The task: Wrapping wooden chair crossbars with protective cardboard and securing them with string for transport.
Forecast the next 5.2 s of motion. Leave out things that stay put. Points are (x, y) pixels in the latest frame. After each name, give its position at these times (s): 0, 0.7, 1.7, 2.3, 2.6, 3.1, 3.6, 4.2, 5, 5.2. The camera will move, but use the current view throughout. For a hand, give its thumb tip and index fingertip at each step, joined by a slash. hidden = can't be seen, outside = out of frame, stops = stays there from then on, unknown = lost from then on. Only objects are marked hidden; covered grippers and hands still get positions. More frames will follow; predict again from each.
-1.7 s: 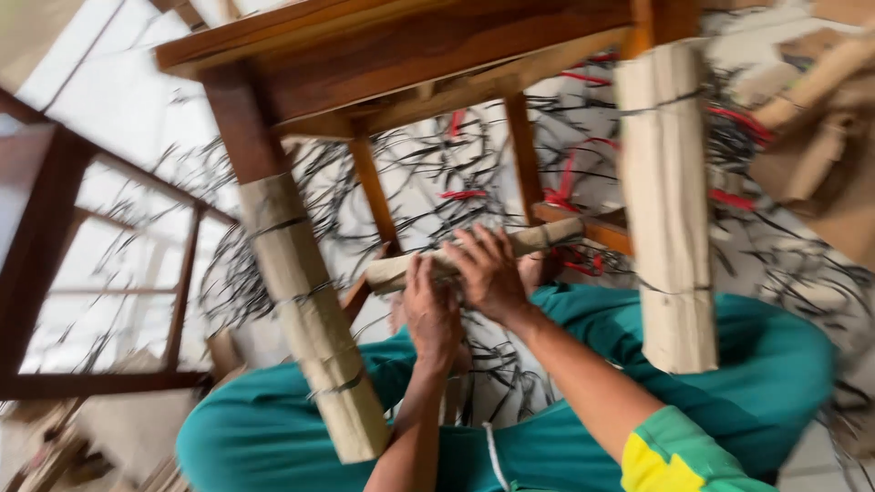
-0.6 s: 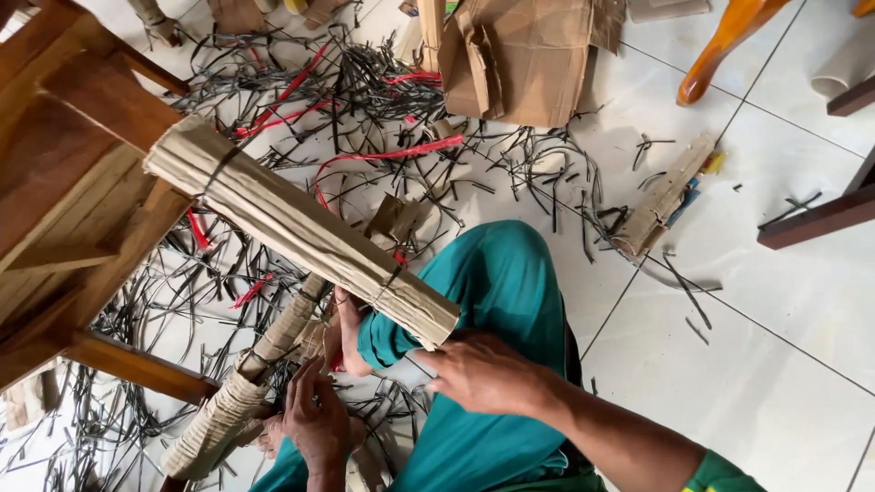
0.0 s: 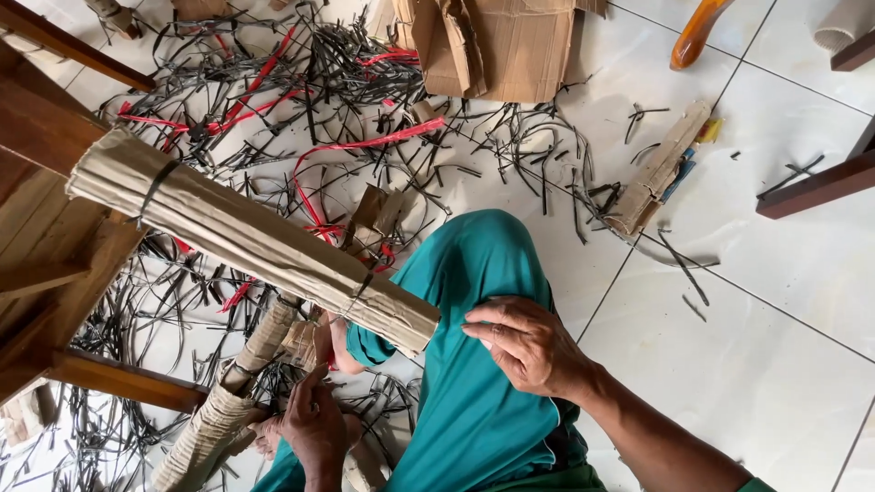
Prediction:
black plastic string: hidden hidden (605, 236) (324, 375) (257, 442) (240, 433) (262, 398) (235, 422) (217, 403) (228, 381)
left hand: (313, 390)/(324, 370) (356, 369)/(372, 364) (351, 378)/(361, 365) (309, 396)/(362, 380) (239, 431)/(261, 421) (319, 409)/(324, 409) (252, 415)/(198, 415) (220, 448)/(249, 428) (247, 429)/(278, 442) (279, 418)/(284, 416)
right hand: (485, 338)/(464, 327) (555, 276)/(539, 259) (607, 271)/(602, 256) (407, 434)/(384, 416) (356, 467)/(329, 447) (190, 453)/(199, 452) (335, 411)/(339, 419) (243, 426)/(252, 443) (226, 413)/(240, 421) (237, 395)/(256, 406)

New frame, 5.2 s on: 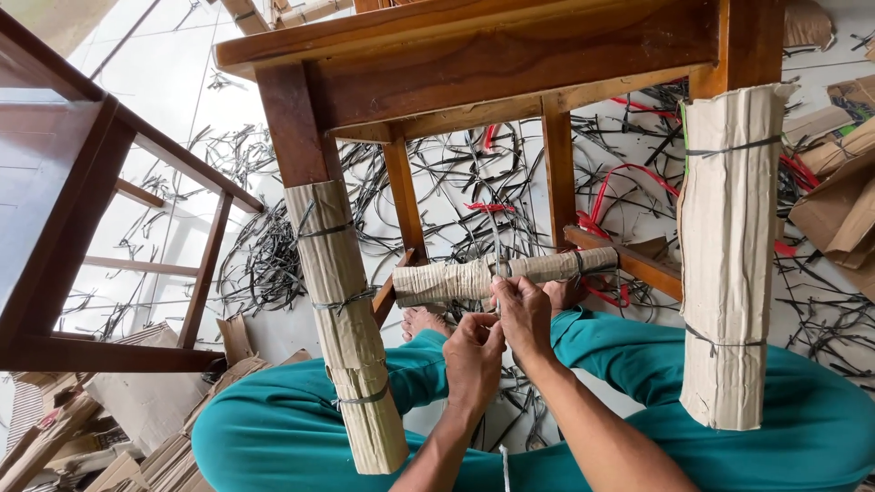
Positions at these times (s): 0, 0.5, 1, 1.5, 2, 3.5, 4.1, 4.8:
black plastic string: (498, 267) (487, 285) (464, 283) stops
left hand: (500, 325)/(499, 327) (485, 311)/(496, 298) (470, 285)/(488, 308) (457, 262)/(470, 281) (456, 273)/(467, 289) (466, 288)/(473, 293) (471, 299)/(483, 303) (468, 306)/(470, 321)
right hand: (496, 282)/(496, 301) (490, 289)/(479, 305) (488, 311)/(484, 320) (493, 306)/(495, 300) (474, 306)/(475, 306) (481, 317)/(482, 324) (470, 289)/(472, 295) (469, 295)/(468, 297)

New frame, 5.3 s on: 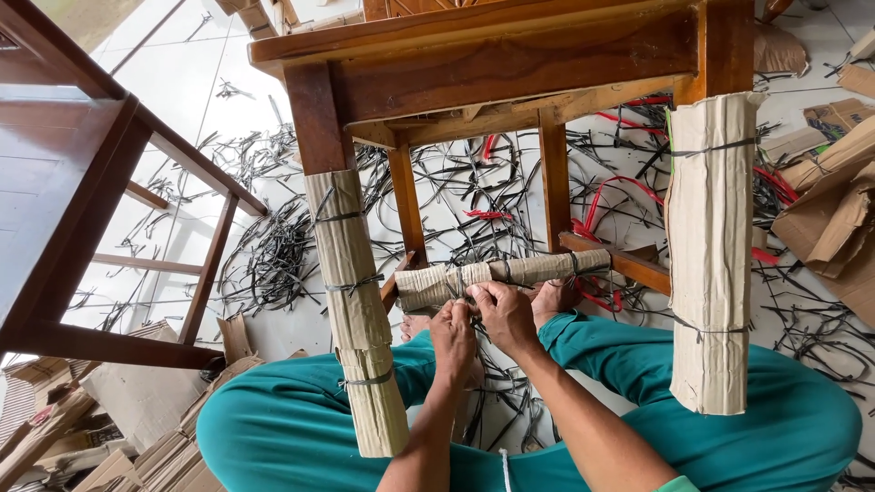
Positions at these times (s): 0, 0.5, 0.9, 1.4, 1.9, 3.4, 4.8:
left hand: (462, 303)/(475, 320) (461, 305)/(464, 321) (466, 306)/(469, 318) (453, 302)/(454, 311) (450, 309)/(460, 304) (455, 298)/(457, 300) (447, 300)/(438, 291)
right hand: (473, 287)/(467, 296) (470, 297)/(465, 311) (471, 292)/(469, 294) (470, 260)/(467, 264) (479, 248)/(476, 252) (472, 268)/(462, 271) (477, 311)/(456, 292)

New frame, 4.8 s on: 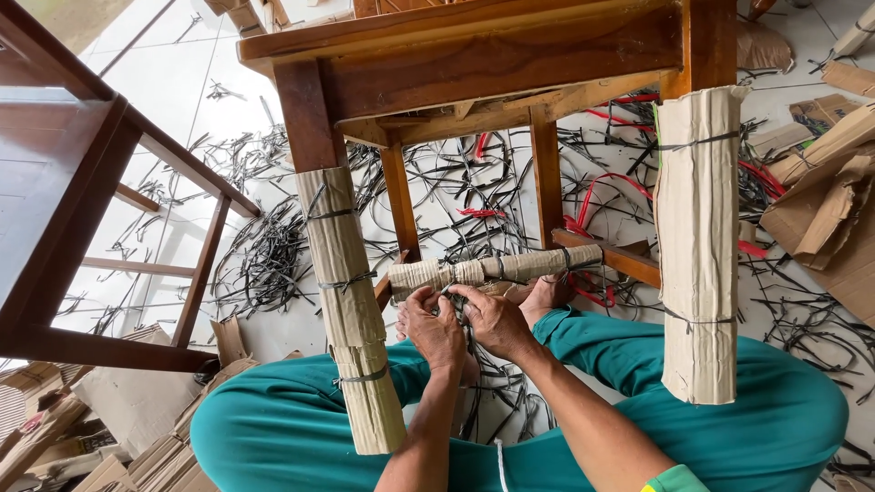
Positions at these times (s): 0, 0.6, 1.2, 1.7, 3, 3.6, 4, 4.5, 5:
red utility knife with ribbon: hidden hidden hidden hidden hidden (519, 316) (519, 316) (504, 322) (499, 297)
left hand: (442, 299)/(433, 290) (447, 304)/(439, 284) (448, 304)/(431, 286) (451, 300)/(439, 290) (454, 277)/(468, 291) (464, 284)/(468, 297) (462, 295)/(463, 303) (447, 299)/(454, 308) (445, 291)/(454, 302)
right hand: (472, 308)/(451, 290) (466, 296)/(451, 287) (459, 302)/(461, 299) (461, 294)/(462, 299) (469, 334)/(468, 336) (473, 373)/(477, 378) (509, 339)/(508, 340) (506, 340)/(514, 323) (505, 315)/(501, 302)

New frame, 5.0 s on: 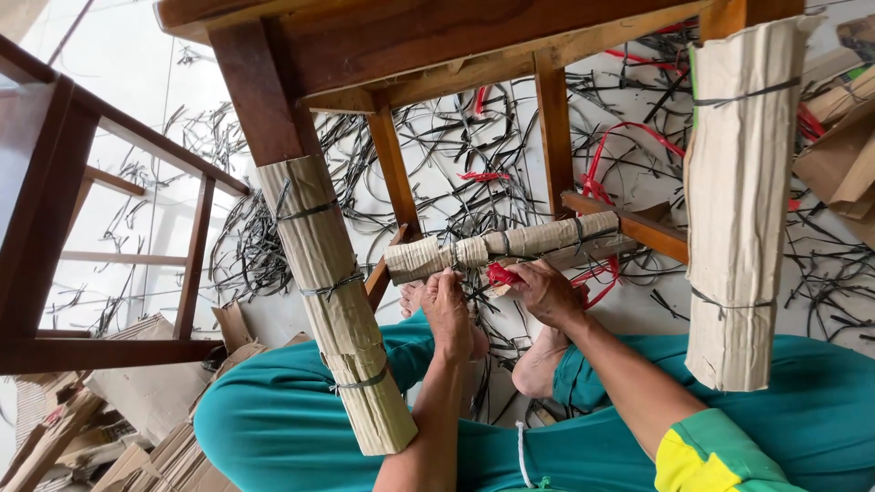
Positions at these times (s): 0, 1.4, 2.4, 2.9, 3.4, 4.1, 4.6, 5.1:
red utility knife with ribbon: (506, 276) (513, 301) (513, 303) (503, 303) (500, 304) (505, 302) (512, 302) (513, 302)
left hand: (447, 268)/(457, 279) (464, 270)/(478, 287) (467, 275)/(478, 288) (456, 277)/(468, 287) (450, 278)/(464, 285) (452, 276)/(470, 284) stops
right hand: (513, 286)/(508, 273) (513, 298)/(510, 279) (539, 298)/(532, 294) (527, 276)/(527, 268) (534, 308)/(528, 301) (538, 283)/(519, 270) (529, 271)/(525, 276) (553, 257)/(530, 270)

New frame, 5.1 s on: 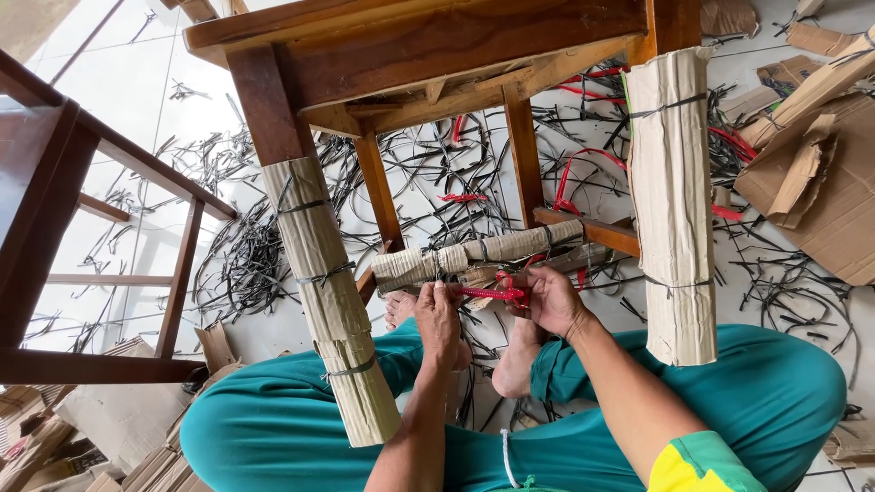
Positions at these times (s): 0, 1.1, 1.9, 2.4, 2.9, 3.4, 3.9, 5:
red utility knife with ribbon: (492, 292) (498, 292) (501, 283) (484, 284) (476, 284) (509, 277) (521, 276) (512, 328)
left hand: (437, 281)/(457, 287) (442, 281)/(453, 295) (436, 288)/(452, 297) (439, 292)/(451, 303) (442, 294)/(449, 300) (432, 294)/(443, 293) (433, 288)/(438, 284) (388, 285)/(392, 281)
right hand: (528, 263)/(508, 276) (506, 307)/(509, 311) (523, 296)/(512, 292) (495, 291)/(482, 280) (492, 292)/(478, 282) (519, 287)/(513, 275) (532, 293)/(528, 273) (467, 288)/(468, 305)

